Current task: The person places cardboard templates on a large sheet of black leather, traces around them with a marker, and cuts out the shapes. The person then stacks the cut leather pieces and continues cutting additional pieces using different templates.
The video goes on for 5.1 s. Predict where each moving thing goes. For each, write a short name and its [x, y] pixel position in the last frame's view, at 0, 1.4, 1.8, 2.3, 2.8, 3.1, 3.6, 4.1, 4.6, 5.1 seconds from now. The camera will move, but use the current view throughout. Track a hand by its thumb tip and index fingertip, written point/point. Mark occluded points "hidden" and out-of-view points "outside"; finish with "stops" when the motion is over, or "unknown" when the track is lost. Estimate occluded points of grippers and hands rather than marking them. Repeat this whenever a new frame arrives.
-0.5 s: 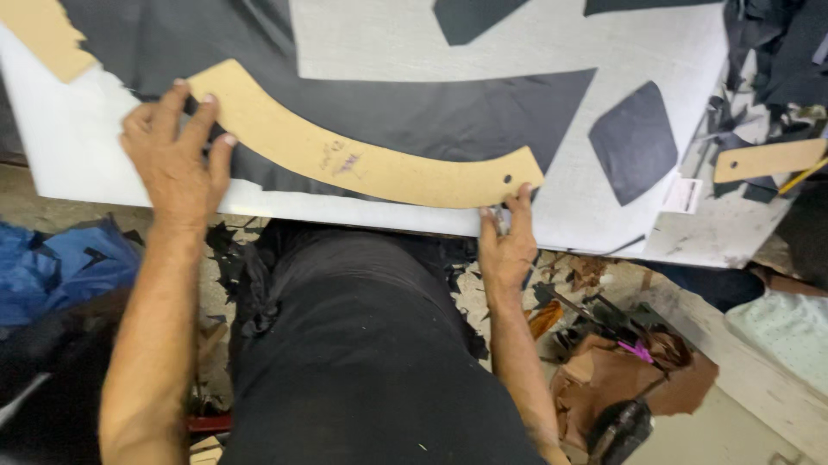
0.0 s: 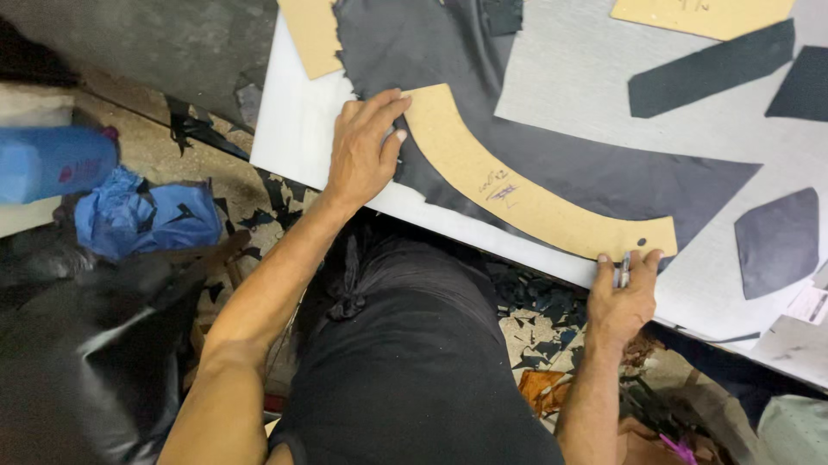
curved cardboard template: [507, 195] [507, 194] [490, 190] [501, 198] [503, 194] [503, 191] [508, 193] [508, 193] [518, 199] [518, 204]
thin metal cutting knife: [624, 273] [623, 274] [673, 285] [633, 272] [627, 263] [633, 265] [682, 243] [549, 158] [462, 86] [516, 90]
left hand: [402, 127]/[411, 90] [429, 154]/[415, 101] [429, 163]/[403, 112] [422, 157]/[392, 104] [421, 157]/[394, 103] [409, 146]/[390, 105] [414, 153]/[392, 118] [460, 208]/[453, 172] [478, 195]/[450, 125] [482, 198]/[453, 128]
right hand: [604, 258]/[635, 253] [608, 258]/[634, 248] [667, 266]/[688, 253] [635, 264]/[648, 251] [633, 258]/[647, 246] [639, 256]/[650, 246] [667, 242]/[702, 229] [551, 166]/[552, 143] [453, 104]/[431, 85] [514, 102]/[486, 79]

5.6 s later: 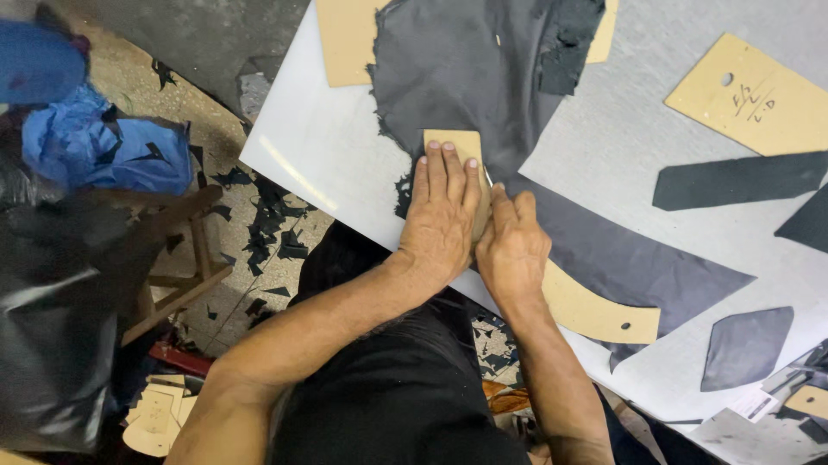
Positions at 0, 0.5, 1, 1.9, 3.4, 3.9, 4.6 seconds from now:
curved cardboard template: [511, 265] [490, 254] [484, 249] [476, 236] [502, 259] [473, 235] [467, 277]
thin metal cutting knife: [499, 200] [584, 300] [685, 317] [640, 424] [491, 290] [521, 322] [707, 370]
left hand: [468, 226]/[468, 155] [467, 240]/[437, 151] [449, 238]/[430, 148] [577, 350]/[608, 327] [444, 188]/[473, 217] [508, 282]/[537, 294] [498, 297]/[537, 306]
right hand: [497, 211]/[497, 182] [581, 315]/[580, 285] [664, 318]/[654, 300] [638, 439]/[653, 425] [485, 302]/[490, 276] [508, 328]/[513, 302] [691, 357]/[705, 345]

